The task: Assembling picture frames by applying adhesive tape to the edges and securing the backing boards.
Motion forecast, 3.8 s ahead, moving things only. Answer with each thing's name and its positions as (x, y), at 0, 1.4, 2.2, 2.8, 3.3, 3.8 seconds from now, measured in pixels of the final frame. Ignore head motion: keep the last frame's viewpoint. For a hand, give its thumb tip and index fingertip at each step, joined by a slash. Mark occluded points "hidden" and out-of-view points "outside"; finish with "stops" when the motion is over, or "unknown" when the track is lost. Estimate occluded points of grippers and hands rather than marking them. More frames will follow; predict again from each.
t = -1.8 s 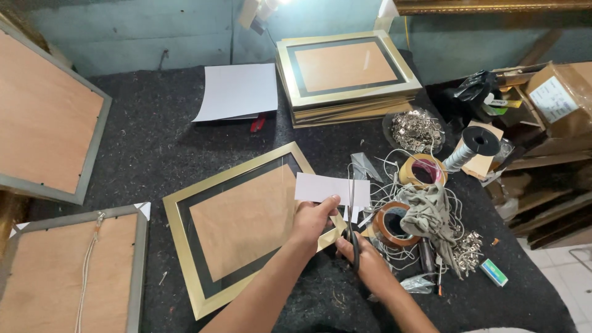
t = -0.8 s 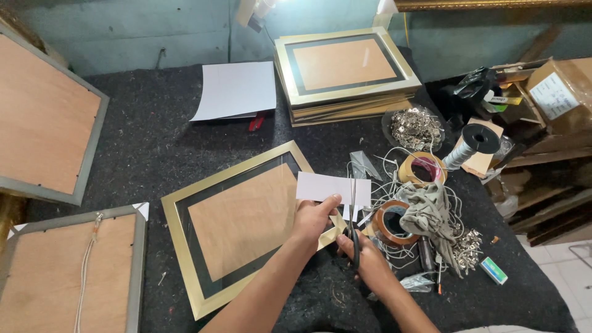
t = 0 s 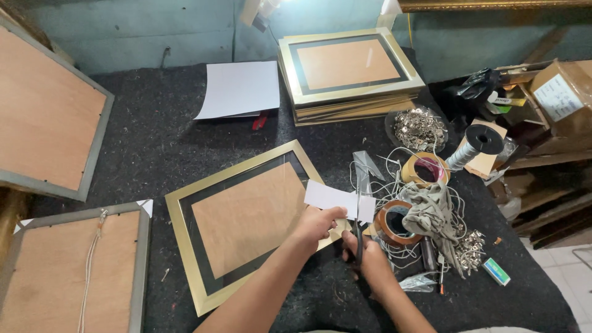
black-handled scissors: (358, 230) (339, 232) (354, 229) (353, 231) (353, 229) (370, 221)
white paper strip: (339, 201) (322, 185) (344, 191) (343, 194) (337, 204) (333, 215)
left hand: (345, 212)/(341, 213) (321, 193)/(318, 196) (343, 197)/(340, 199) (343, 200)/(339, 203) (341, 213)/(339, 214) (337, 230)/(341, 226)
right hand: (344, 231)/(345, 254) (327, 246)/(329, 251) (340, 237)/(342, 252) (339, 240)/(346, 262) (339, 234)/(348, 257) (347, 226)/(351, 229)

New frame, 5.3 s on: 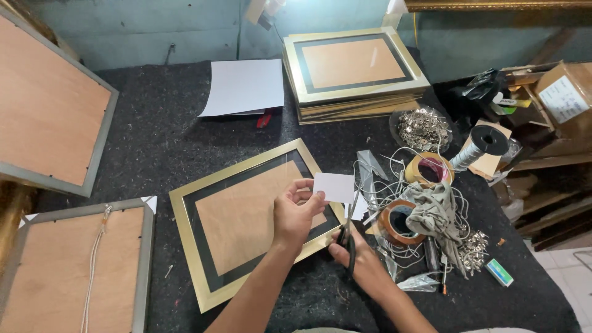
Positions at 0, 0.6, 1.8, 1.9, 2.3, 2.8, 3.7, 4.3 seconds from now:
black-handled scissors: (348, 229) (338, 232) (344, 229) (346, 230) (362, 229) (377, 222) (365, 228) (371, 229)
white paper strip: (334, 188) (334, 184) (342, 191) (346, 192) (360, 198) (353, 205) stops
left hand: (323, 192)/(317, 185) (322, 190)/(318, 183) (332, 192)/(324, 182) (337, 194)/(329, 179) (352, 201)/(346, 185) (342, 194)/(335, 182) (194, 265)/(180, 257) (180, 233)/(181, 225)
right hand: (329, 245)/(329, 240) (322, 248)/(325, 249) (328, 240)/(338, 258) (330, 238)/(336, 256) (348, 229)/(353, 254) (360, 226)/(359, 245) (354, 248)/(372, 243) (361, 259)/(356, 251)

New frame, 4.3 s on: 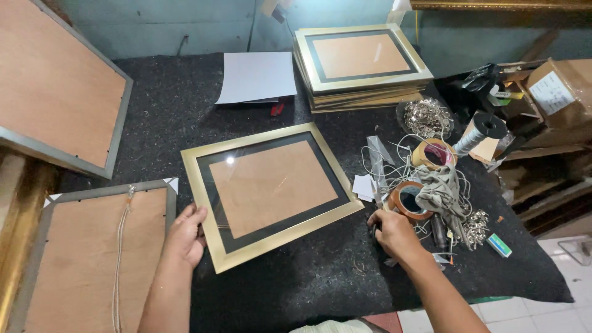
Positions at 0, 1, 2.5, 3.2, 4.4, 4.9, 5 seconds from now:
gold picture frame with black mat: (271, 191) (265, 164) (272, 150) (279, 143) (271, 145) (268, 144) (272, 140)
small white paper square: hidden hidden hidden (392, 129) (374, 120) (370, 125) (370, 124)
left hand: (205, 208)/(206, 202) (137, 146)/(143, 125) (333, 129)/(320, 118) (357, 146)/(363, 113) (371, 123)/(358, 117) (370, 128)/(353, 122) (369, 126)/(370, 110)
right hand: (375, 231)/(371, 225) (365, 145)/(354, 136) (367, 163)/(377, 152) (408, 132)/(422, 122) (362, 157)/(386, 125) (375, 136)/(370, 129) (373, 136)/(371, 126)

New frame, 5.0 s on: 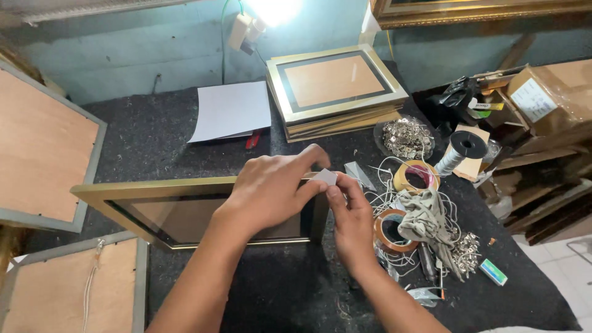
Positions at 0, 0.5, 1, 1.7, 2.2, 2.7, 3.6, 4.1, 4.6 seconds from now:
gold picture frame with black mat: (211, 213) (205, 213) (208, 216) (208, 217) (191, 238) (191, 306) outside stops
small white paper square: (325, 178) (323, 173) (322, 173) (322, 177) (327, 206) (340, 298) outside outside outside
grey cloth rag: (427, 221) (429, 220) (441, 200) (475, 228) stops
orange and metal stapler: (440, 277) (440, 277) (440, 277) (440, 260) (447, 245) (386, 258) (362, 321) (370, 324) (361, 314)
left hand: (319, 185)/(320, 166) (319, 176)/(324, 167) (315, 178)/(322, 165) (313, 186)/(320, 169) (319, 218)/(324, 201) (329, 305)/(339, 291) outside outside outside
right hand: (332, 187)/(330, 175) (376, 218)/(378, 209) (455, 218)/(457, 201) (434, 240)/(442, 236) (453, 210)/(443, 207) (380, 254)/(382, 267) outside/(337, 306) outside/(341, 309) outside/(331, 305)

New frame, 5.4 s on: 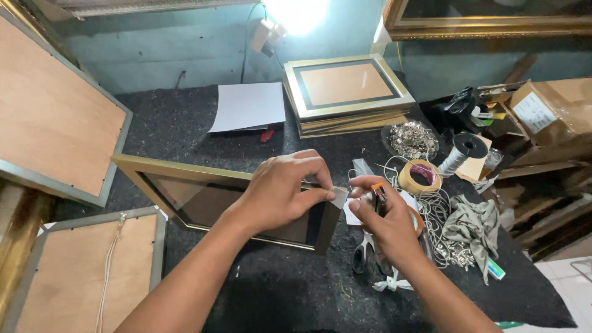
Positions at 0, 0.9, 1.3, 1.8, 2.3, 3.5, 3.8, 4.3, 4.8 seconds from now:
gold picture frame with black mat: (231, 202) (238, 186) (235, 187) (239, 190) (235, 199) (199, 275) (201, 299) (199, 319) (198, 309)
small white paper square: (339, 196) (339, 180) (337, 181) (337, 186) (342, 196) (323, 305) outside outside outside
orange and metal stapler: (380, 201) (364, 166) (374, 179) (373, 186) (362, 206) (336, 284) (325, 325) outside (345, 319)
left hand: (329, 195)/(325, 190) (331, 175)/(328, 172) (332, 177)/(332, 173) (335, 180)/(335, 176) (336, 196)/(323, 180) (314, 301)/(312, 298) outside outside outside
right hand: (351, 203)/(353, 184) (342, 176)/(347, 174) (349, 182)/(345, 184) (347, 180)/(357, 174) (338, 199)/(339, 185) (326, 322)/(318, 269) outside/(303, 308) outside/(303, 326) outside/(326, 298)

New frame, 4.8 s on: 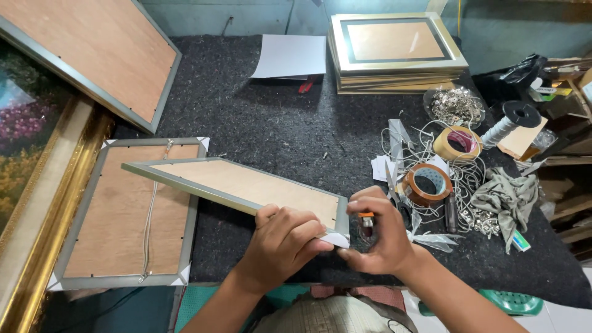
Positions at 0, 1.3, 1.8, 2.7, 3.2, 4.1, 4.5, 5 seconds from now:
gold picture frame with black mat: (242, 191) (299, 83) (266, 82) (259, 68) (260, 67) (258, 57) (258, 58) (258, 63)
small white paper square: (336, 240) hidden (327, 134) (323, 122) (322, 119) (321, 104) (322, 106) (323, 112)
small white paper square: hidden hidden hidden hidden (393, 134) (347, 36) (349, 28) (349, 21)
orange and metal stapler: (367, 225) (432, 166) (413, 145) (385, 160) (419, 140) (386, 51) (388, 54) (351, 72)
left hand: (329, 244)/(321, 229) (316, 4)/outside (338, 54)/(326, 14) (328, 51)/(323, 9) (335, 51)/(321, 11) (341, 33)/(329, 20) (343, 25)/(323, 26) (347, 27)/(322, 26)
right hand: (342, 252)/(352, 206) (455, 129)/(440, 123) (401, 135)/(398, 131) (376, 164)/(380, 160) (401, 138)/(405, 137) (355, 43)/(368, 41) (353, 45)/(368, 41) (340, 67)/(362, 29)

